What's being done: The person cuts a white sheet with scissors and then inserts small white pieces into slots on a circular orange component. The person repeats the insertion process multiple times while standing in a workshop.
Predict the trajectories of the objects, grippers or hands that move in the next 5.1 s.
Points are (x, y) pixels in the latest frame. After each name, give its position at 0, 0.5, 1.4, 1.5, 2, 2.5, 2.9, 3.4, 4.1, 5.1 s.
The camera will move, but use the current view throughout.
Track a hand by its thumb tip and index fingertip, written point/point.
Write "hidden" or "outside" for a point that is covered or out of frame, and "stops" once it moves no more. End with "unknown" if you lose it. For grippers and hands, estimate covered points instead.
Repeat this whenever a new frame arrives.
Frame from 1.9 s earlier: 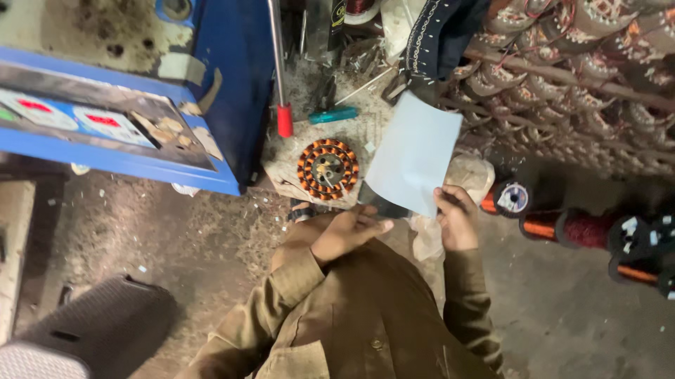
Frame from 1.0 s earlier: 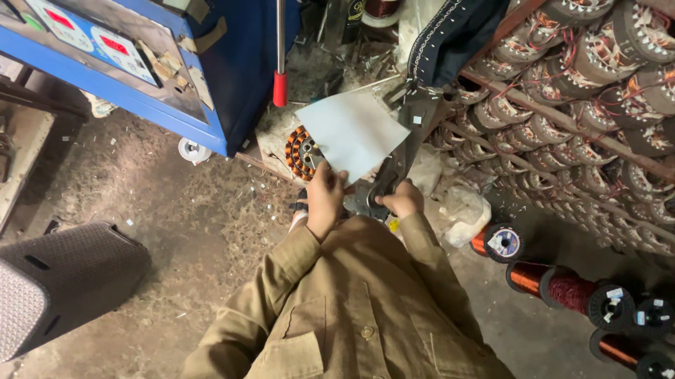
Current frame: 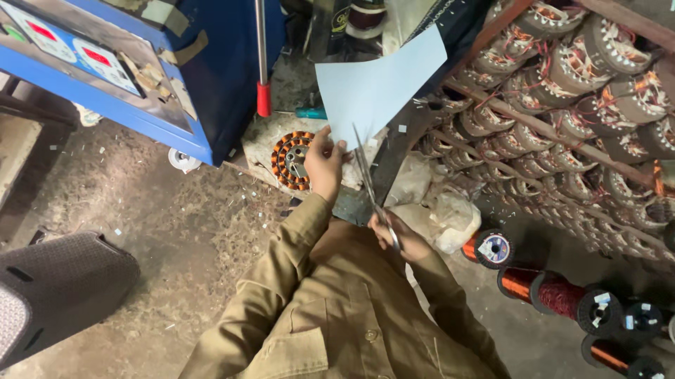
white sheet: (374, 88) (388, 80) (395, 68) (395, 67) (381, 70) (374, 71) (362, 78) (374, 87) (378, 97) (397, 129)
large metal scissors: (372, 192) (360, 171) (357, 156) (356, 155) (343, 145) (337, 145) (336, 154) (339, 143) (339, 144) (363, 131)
narrow white strip: hidden hidden hidden hidden hidden hidden hidden hidden (314, 114) (390, 87)
left hand: (342, 142)/(331, 126) (342, 136)/(330, 119) (340, 112)/(331, 100) (340, 110)/(331, 98) (329, 96)/(317, 82) (317, 84)/(304, 74) (308, 75)/(298, 68) (314, 84)/(304, 75) (317, 85)/(303, 75) (351, 87)/(349, 80)
right hand: (373, 225)/(372, 224) (358, 192)/(361, 202) (355, 173)/(353, 187) (355, 170)/(353, 187) (346, 159)/(343, 176) (339, 158)/(340, 170) (337, 163)/(338, 173) (343, 159)/(347, 170) (342, 152)/(343, 161) (365, 148)/(366, 160)

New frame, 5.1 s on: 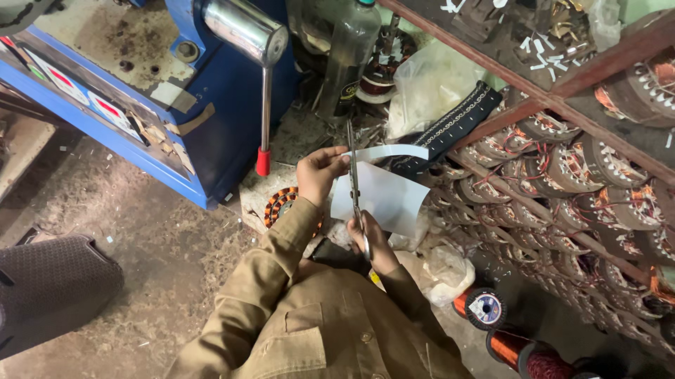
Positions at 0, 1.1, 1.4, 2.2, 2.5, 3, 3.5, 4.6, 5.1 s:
narrow white strip: (388, 151) hidden hidden (361, 143) stops
small white paper piece: hidden (339, 232) (314, 281) (263, 280) (235, 269) (258, 260) (279, 252) hidden hidden
left hand: (345, 158)/(345, 149) (329, 237)/(334, 223) (309, 287)/(312, 270) (258, 279)/(265, 268) (230, 267)/(236, 262) (236, 283)/(240, 273) (269, 249)/(265, 241) (270, 265)/(274, 264) (264, 262)/(268, 261)
right hand: (351, 221)/(353, 229) (340, 230)/(356, 228) (336, 261)/(337, 252) (264, 280)/(264, 276) (240, 266)/(238, 263) (272, 283)/(269, 278) (288, 260)/(293, 257) (265, 247)/(285, 238) (278, 247)/(284, 240)

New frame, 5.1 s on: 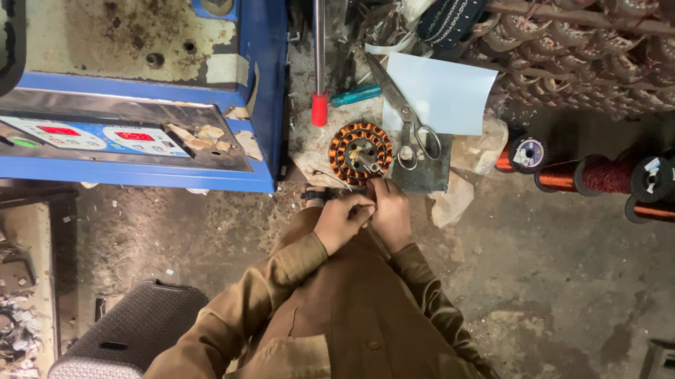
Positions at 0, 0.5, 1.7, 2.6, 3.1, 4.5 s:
left hand: (371, 211)/(372, 209) (355, 191)/(365, 177) (357, 193)/(362, 187) (363, 188)/(364, 184) (366, 186)/(371, 179) (364, 191)/(370, 178)
right hand: (371, 192)/(373, 183) (374, 190)/(374, 185) (368, 197)/(372, 197) (370, 193)/(372, 186) (378, 187)/(374, 183) (371, 180)/(374, 179)

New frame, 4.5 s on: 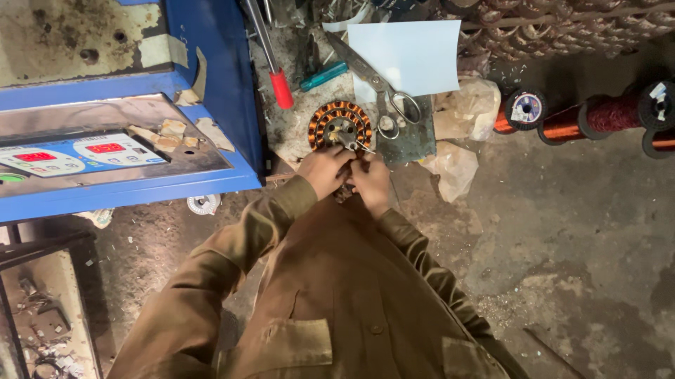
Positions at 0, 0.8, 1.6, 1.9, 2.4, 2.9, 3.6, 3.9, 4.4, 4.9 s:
left hand: (346, 173)/(350, 160) (348, 158)/(351, 145) (352, 152)/(352, 147) (352, 151)/(351, 147) (351, 149)/(348, 145) (347, 152)/(350, 146) (341, 150)/(342, 145) (335, 150)/(339, 143) (338, 149)/(342, 139) (350, 190)/(351, 185)
right hand: (354, 163)/(358, 162) (367, 160)/(368, 151) (367, 164)/(370, 156) (366, 165)/(364, 153) (362, 165)/(360, 149) (359, 150)/(366, 147) (351, 157)/(356, 150) (353, 165)/(361, 150) (356, 162)/(365, 146) (364, 175)/(353, 177)

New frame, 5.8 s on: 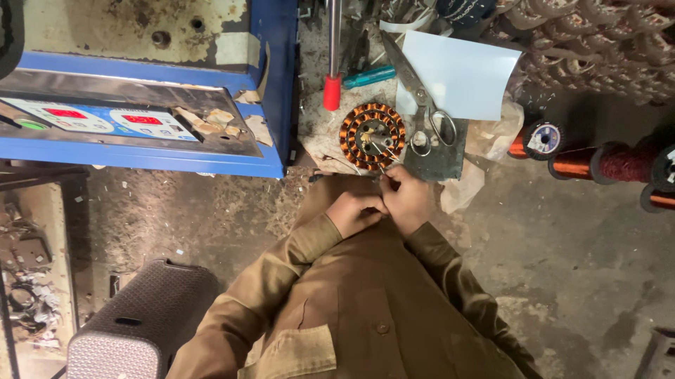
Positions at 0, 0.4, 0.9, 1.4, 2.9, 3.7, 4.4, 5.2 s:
left hand: (379, 218)/(384, 213) (375, 218)/(378, 211) (360, 183)/(354, 165) (366, 176)/(355, 163) (370, 168)/(352, 159) (369, 164)/(355, 157) (365, 162)/(353, 157) (363, 167)/(350, 161)
right hand: (382, 177)/(386, 175) (381, 175)/(385, 172) (373, 177)/(378, 173) (374, 172)/(377, 167) (400, 158)/(393, 170) (379, 174)/(374, 171) (376, 172)/(372, 169) (427, 145)/(421, 156)

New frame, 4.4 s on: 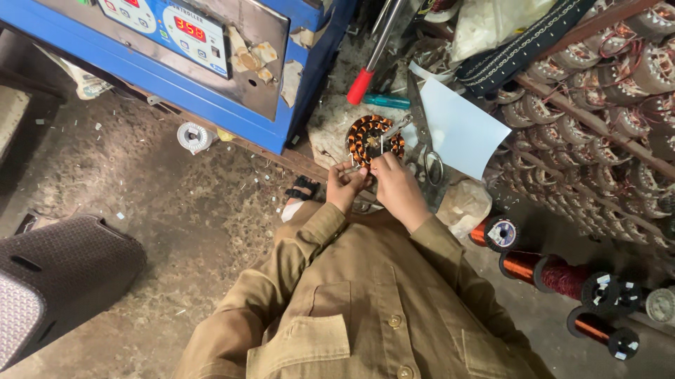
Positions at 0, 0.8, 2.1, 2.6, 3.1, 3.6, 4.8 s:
large metal scissors: (423, 134) (423, 134) (423, 134) (423, 134) (423, 134) (418, 128) (435, 120)
left hand: (362, 170)/(351, 164) (357, 175)/(346, 167) (367, 181)/(363, 174) (367, 188)/(366, 187) (346, 203)/(346, 192) (428, 127)/(439, 122) (401, 69)/(399, 65)
right hand: (376, 172)/(374, 166) (430, 159)/(421, 168) (422, 165)/(418, 171) (382, 180)/(386, 176) (387, 184)/(399, 154) (407, 169)/(428, 155) (436, 143)/(432, 149)

